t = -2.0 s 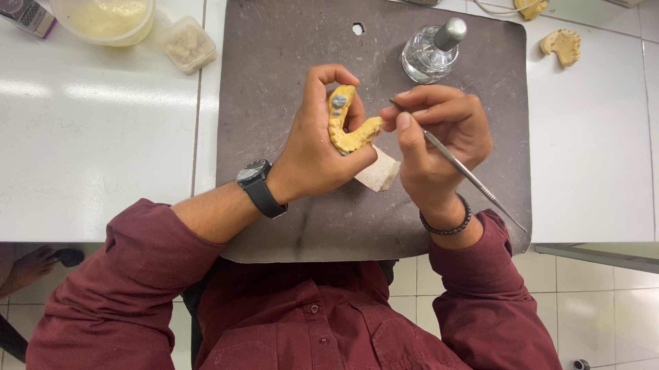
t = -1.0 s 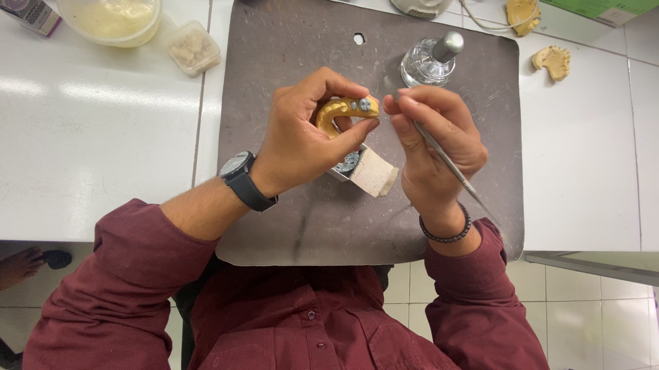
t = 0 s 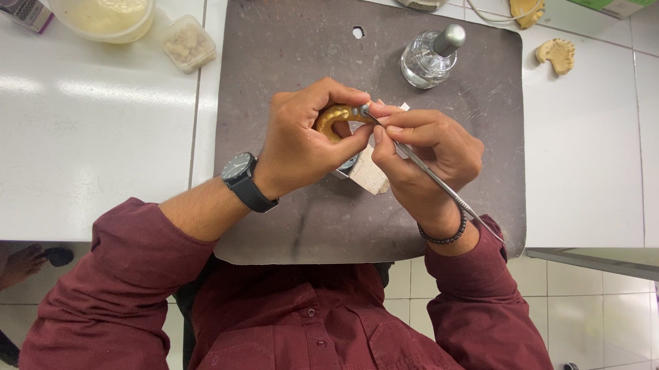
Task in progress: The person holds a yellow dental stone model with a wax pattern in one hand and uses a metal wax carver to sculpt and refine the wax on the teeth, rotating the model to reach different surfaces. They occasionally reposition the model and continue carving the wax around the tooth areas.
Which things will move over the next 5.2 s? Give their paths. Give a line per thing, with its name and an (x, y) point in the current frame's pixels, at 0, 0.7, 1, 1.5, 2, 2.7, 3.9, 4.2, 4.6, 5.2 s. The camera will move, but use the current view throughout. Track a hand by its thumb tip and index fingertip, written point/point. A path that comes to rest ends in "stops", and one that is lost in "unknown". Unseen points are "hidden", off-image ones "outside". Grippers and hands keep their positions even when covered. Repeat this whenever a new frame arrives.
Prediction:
metal wax carver: (435, 177) (435, 176) (454, 173) (463, 160) (452, 175) (450, 168) (444, 171) stops
left hand: (373, 127)/(366, 102) (372, 128)/(365, 100) (373, 130)/(365, 101) (378, 135)/(369, 107) (377, 140)/(365, 108) (376, 134)/(383, 110) (372, 131)/(379, 101) stops
right hand: (377, 127)/(393, 136) (378, 126)/(396, 134) (403, 123)/(422, 127) (417, 116)/(436, 119) (394, 132)/(413, 135) (395, 125)/(418, 127) (383, 130)/(407, 133) stops

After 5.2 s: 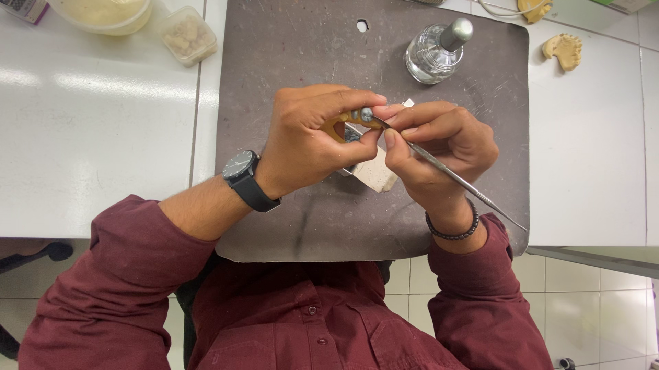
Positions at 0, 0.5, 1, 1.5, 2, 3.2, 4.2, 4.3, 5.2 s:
yellow dental model with blue wax teeth: (352, 118) (349, 111) (350, 110) (346, 107) (349, 111) (350, 113) (339, 102) (340, 103) (351, 116)
metal wax carver: (449, 172) (483, 153) (478, 157) (458, 145) (446, 157) (446, 168) (450, 136) (441, 137) (444, 176)
left hand: (375, 131)/(382, 101) (375, 134)/(379, 106) (377, 127)/(377, 98) (376, 119)/(373, 96) (380, 124)/(382, 99) (378, 128)/(375, 98) (366, 119)/(366, 94) (367, 119)/(371, 93) (385, 125)/(381, 98)
right hand: (390, 129)/(411, 133) (444, 108)/(442, 98) (478, 111)/(429, 102) (393, 107)/(402, 98) (386, 116)/(405, 121) (390, 121)/(408, 125) (424, 89)/(413, 93) (403, 99)/(404, 94) (394, 129)/(414, 135)

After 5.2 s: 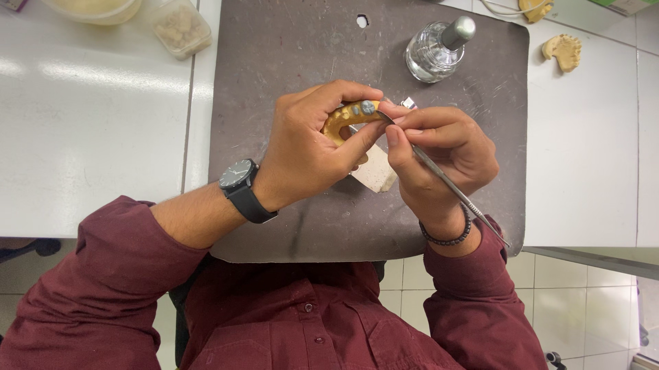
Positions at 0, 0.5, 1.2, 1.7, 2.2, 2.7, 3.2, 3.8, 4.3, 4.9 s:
yellow dental model with blue wax teeth: (350, 114) (352, 126) (352, 131) (352, 131) (351, 131) (352, 132) (353, 133) (351, 134) (349, 132) (354, 128)
metal wax carver: (443, 177) (439, 190) (438, 194) (437, 194) (436, 193) (439, 194) (445, 192) (458, 192) (448, 194) (449, 195)
left hand: (384, 124)/(381, 97) (383, 130)/(369, 111) (382, 134)/(367, 115) (379, 135)/(369, 111) (379, 133)/(367, 115) (382, 134)/(370, 112) (384, 137)/(372, 112) (383, 143)/(371, 120) (383, 141)/(373, 123) (389, 135)/(369, 113)
right hand: (393, 128)/(414, 135) (389, 132)/(411, 143) (385, 136)/(409, 150) (383, 133)/(408, 146) (383, 138)/(406, 149) (386, 138)/(410, 151) (391, 138)/(415, 147) (402, 139)/(423, 147) (386, 141)/(414, 147) (412, 141)/(437, 140)

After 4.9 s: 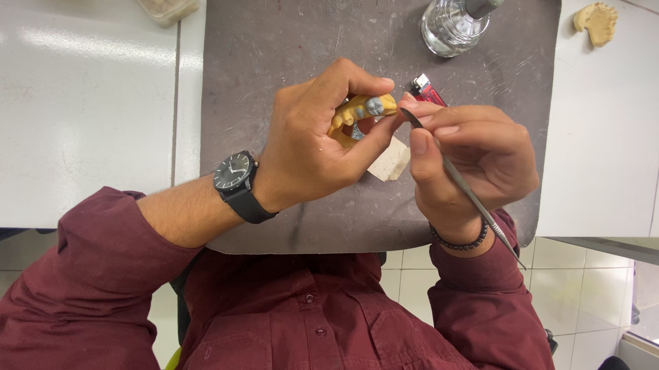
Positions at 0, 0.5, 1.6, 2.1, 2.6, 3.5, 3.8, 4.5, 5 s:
metal wax carver: (463, 187) (494, 192) (452, 177) (452, 178) (470, 176) (473, 178) (479, 186) (468, 184) (461, 185)
left hand: (399, 118)/(378, 94) (396, 125)/(379, 104) (393, 122)/(372, 96) (392, 123)/(372, 98) (389, 124)/(381, 97) (389, 128)/(385, 99) (390, 130)/(385, 101) (390, 128)/(383, 99) (396, 131)/(381, 100)
right hand: (425, 126)/(453, 125) (536, 191)/(470, 106) (393, 119)/(417, 126) (394, 119)/(415, 128) (399, 122)/(427, 128) (399, 124)/(429, 131) (402, 128)/(432, 136) (396, 130)/(428, 136) (391, 133)/(420, 136)

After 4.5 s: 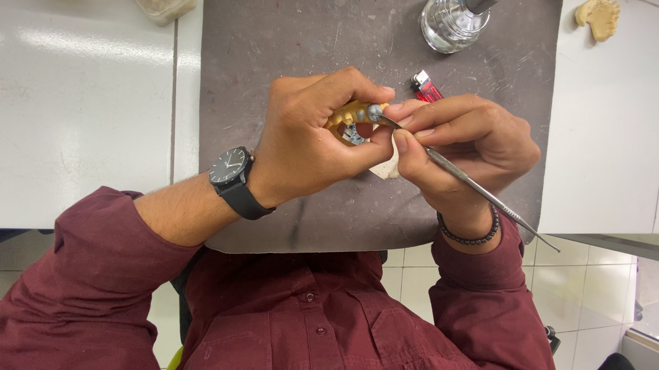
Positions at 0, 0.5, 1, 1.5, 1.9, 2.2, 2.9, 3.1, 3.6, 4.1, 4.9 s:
yellow dental model with blue wax teeth: (356, 113) (355, 113) (355, 112) (345, 76) (353, 74) (355, 73) (355, 95) (357, 100) (358, 102) (354, 102) (352, 102)
metal wax carver: (468, 182) (461, 183) (527, 167) (438, 137) (431, 137) (433, 138) (432, 155) (435, 159) (426, 160) (421, 159) (423, 164)
left hand: (390, 126)/(383, 97) (396, 129)/(380, 97) (385, 130)/(384, 103) (362, 85)/(383, 49) (359, 85)/(378, 46) (365, 86)/(381, 45) (355, 109)/(377, 74) (357, 110)/(377, 82) (354, 113)/(378, 85) (356, 110)/(371, 83) (355, 109)/(373, 82)
right hand: (395, 128)/(428, 133) (391, 130)/(420, 134) (493, 99)/(472, 68) (378, 92)/(388, 63) (381, 85)/(395, 75) (383, 83)/(398, 75) (373, 104)/(393, 96) (374, 110)/(395, 103) (371, 112)/(400, 101) (369, 114)/(402, 122) (367, 120)/(405, 123)

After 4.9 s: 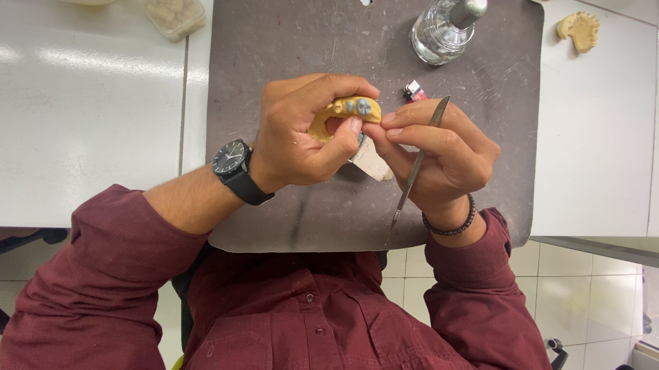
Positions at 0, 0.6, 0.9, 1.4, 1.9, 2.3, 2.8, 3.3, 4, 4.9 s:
yellow dental model with blue wax teeth: (349, 109) (354, 112) (354, 111) (355, 98) (362, 104) (364, 106) (366, 104) (366, 106) (338, 79) (334, 79)
metal wax carver: (417, 166) (418, 166) (418, 165) (490, 178) (462, 155) (448, 181) (445, 181) (446, 182) (444, 129) (421, 126)
left hand: (352, 116)/(368, 90) (353, 120)/(374, 89) (354, 118)/(376, 87) (363, 108)/(373, 74) (373, 116)/(378, 80) (374, 115)/(381, 82) (378, 112)/(380, 77) (378, 113)/(381, 81) (360, 99)/(366, 77) (358, 99)/(358, 80)
right hand: (363, 126)/(398, 128) (367, 124)/(400, 127) (367, 123)/(399, 125) (463, 128)/(444, 86) (412, 111)/(423, 103) (394, 121)/(416, 131) (397, 124)/(421, 132) (394, 123)/(420, 132) (402, 72)/(417, 72) (375, 88)/(382, 73)

